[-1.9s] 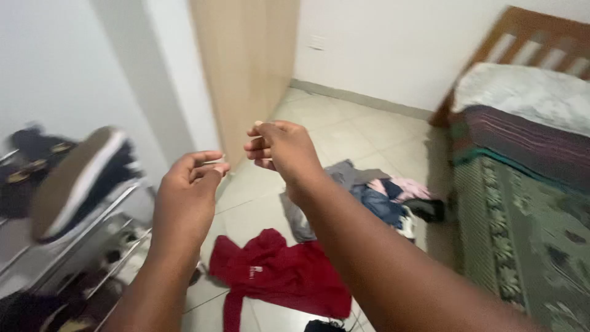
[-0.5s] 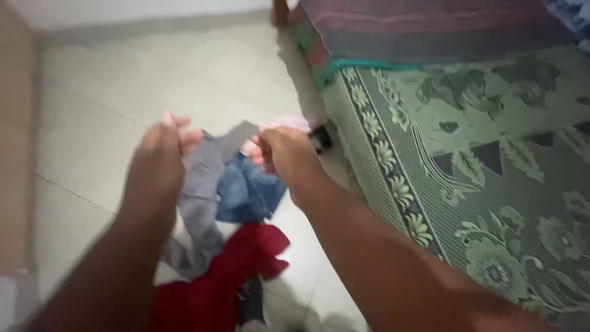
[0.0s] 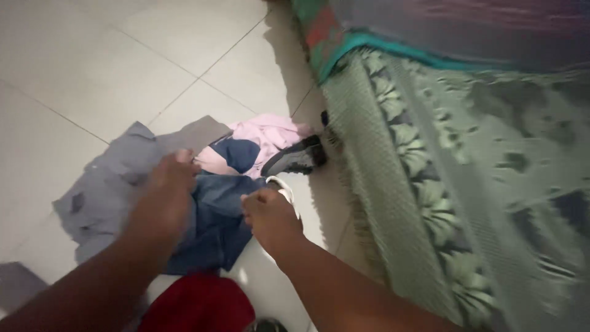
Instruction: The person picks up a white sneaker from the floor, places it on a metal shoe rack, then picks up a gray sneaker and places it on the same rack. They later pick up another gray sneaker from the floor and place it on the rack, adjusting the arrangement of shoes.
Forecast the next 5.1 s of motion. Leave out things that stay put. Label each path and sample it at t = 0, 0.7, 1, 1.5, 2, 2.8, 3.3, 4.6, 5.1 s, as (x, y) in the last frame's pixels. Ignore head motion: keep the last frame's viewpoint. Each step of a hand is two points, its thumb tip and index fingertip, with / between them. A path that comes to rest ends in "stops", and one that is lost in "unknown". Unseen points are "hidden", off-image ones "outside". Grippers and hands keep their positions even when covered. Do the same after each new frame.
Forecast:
white sneaker with blue star: (286, 198) (286, 198) (284, 187) (285, 207) (224, 73) hidden hidden hidden hidden
left hand: (181, 157)/(193, 165) (252, 194)/(244, 184) (260, 205)/(254, 187) (259, 202)/(248, 198) (204, 112)/(198, 134) unknown
right hand: (242, 196)/(243, 208) (265, 215)/(280, 192) (268, 223)/(272, 198) (275, 218)/(280, 206) (227, 141)/(238, 98) unknown

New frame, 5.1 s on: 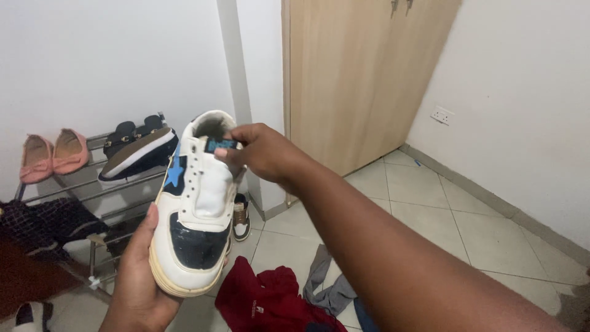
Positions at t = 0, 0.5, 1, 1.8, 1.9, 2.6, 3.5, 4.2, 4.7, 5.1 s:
white sneaker with blue star: (200, 201) (206, 219) (195, 226) (127, 249) (131, 246) (173, 236) (186, 201) (188, 203) (188, 208) (188, 208)
left hand: (152, 207)/(194, 198) (156, 228)/(211, 215) (157, 218)/(199, 212) (94, 256)/(151, 229) (88, 272)/(143, 258) (163, 248)/(184, 240) (182, 209)/(186, 211) (185, 213)/(184, 209) (190, 230)/(185, 226) (191, 249)/(190, 247)
right hand: (215, 153)/(216, 155) (210, 160)/(199, 157) (217, 190)/(201, 157) (162, 236)/(197, 185) (142, 255)/(185, 210) (174, 278)/(188, 258) (180, 223)/(202, 203) (190, 230)/(196, 207) (210, 239)/(209, 223) (224, 257)/(221, 241)

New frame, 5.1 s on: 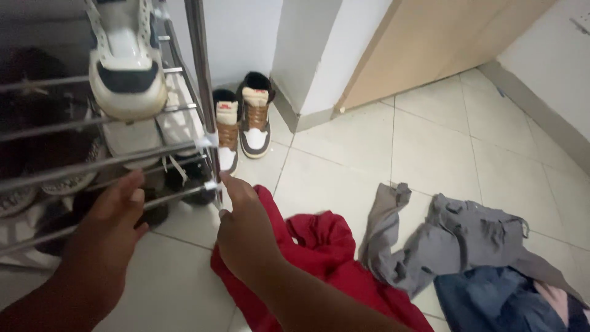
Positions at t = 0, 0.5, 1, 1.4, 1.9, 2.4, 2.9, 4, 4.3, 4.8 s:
left hand: (139, 186)/(139, 176) (205, 226)/(203, 219) (274, 235)/(272, 226) (307, 230)/(299, 230) (437, 279)/(415, 276) outside outside outside outside outside
right hand: (227, 215)/(222, 177) (264, 246)/(264, 209) (331, 278)/(334, 245) (367, 284)/(374, 254) outside outside outside outside outside outside

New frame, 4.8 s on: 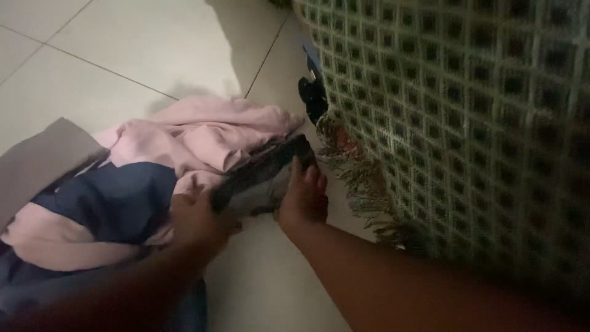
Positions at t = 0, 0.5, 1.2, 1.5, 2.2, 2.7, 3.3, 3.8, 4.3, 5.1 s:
left hand: (236, 225)/(213, 193) (223, 212)/(210, 195) outside unknown
right hand: (282, 205)/(300, 155) (278, 202)/(312, 175) outside/(76, 128) unknown

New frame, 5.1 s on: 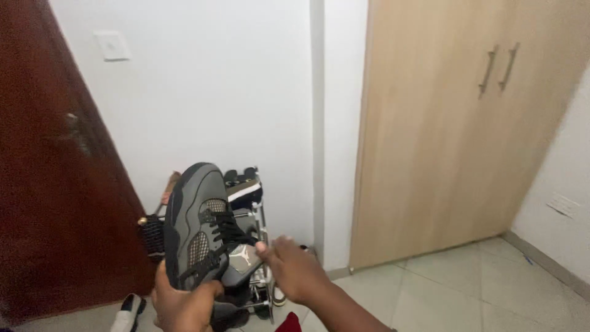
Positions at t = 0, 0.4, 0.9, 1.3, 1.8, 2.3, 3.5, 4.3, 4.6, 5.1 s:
gray and black sneaker: (205, 235) (186, 239) (168, 212) (175, 242) (180, 275) (180, 279) (224, 321) outside (224, 325) (154, 291)
left hand: (220, 294)/(172, 262) (213, 293)/(147, 276) (178, 272)/(139, 267) (196, 306)/(129, 283) (172, 295)/(195, 284) (169, 284)/(192, 288) (182, 314)/outside outside/(239, 325) outside/(203, 323) (167, 267)/(121, 289)
right hand: (256, 239)/(271, 224) (208, 278)/(227, 230) (181, 275)/(214, 215) (224, 303)/(247, 267) (196, 317)/(214, 252) outside/(213, 255) outside/(257, 280) outside/(271, 291) (250, 309)/(271, 253) outside/(197, 286)

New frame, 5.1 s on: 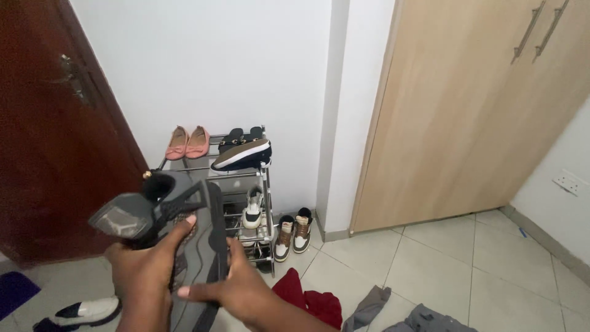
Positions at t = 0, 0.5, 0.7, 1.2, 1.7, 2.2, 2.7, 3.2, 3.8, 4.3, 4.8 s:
gray and black sneaker: (175, 244) (177, 199) (189, 179) (220, 140) (226, 126) (227, 129) (223, 131) (225, 135) (206, 138) (210, 151) (214, 168)
pink ballet flat: (197, 142) (197, 142) (197, 142) (197, 142) (197, 142) (206, 148) (207, 149) (204, 136) (171, 123) (172, 135) (176, 141)
left hand: (189, 221)/(138, 241) (166, 206)/(181, 209) (183, 188)/(189, 191) (213, 157)/(212, 160) (198, 145)/(199, 143) (216, 166)/(210, 148) (212, 170)/(211, 160) (208, 151)/(205, 143) (178, 136)/(174, 131) (181, 147)/(174, 142) (183, 152)/(178, 148)
right hand: (185, 291)/(217, 241) (195, 205)/(195, 209) (193, 187)/(220, 185) (228, 143)/(225, 155) (231, 127)/(229, 136) (230, 128)/(229, 139) (228, 131)/(230, 141) (229, 134)/(229, 145) (210, 138)/(210, 145) (216, 149)/(225, 157) (220, 167)/(232, 179)

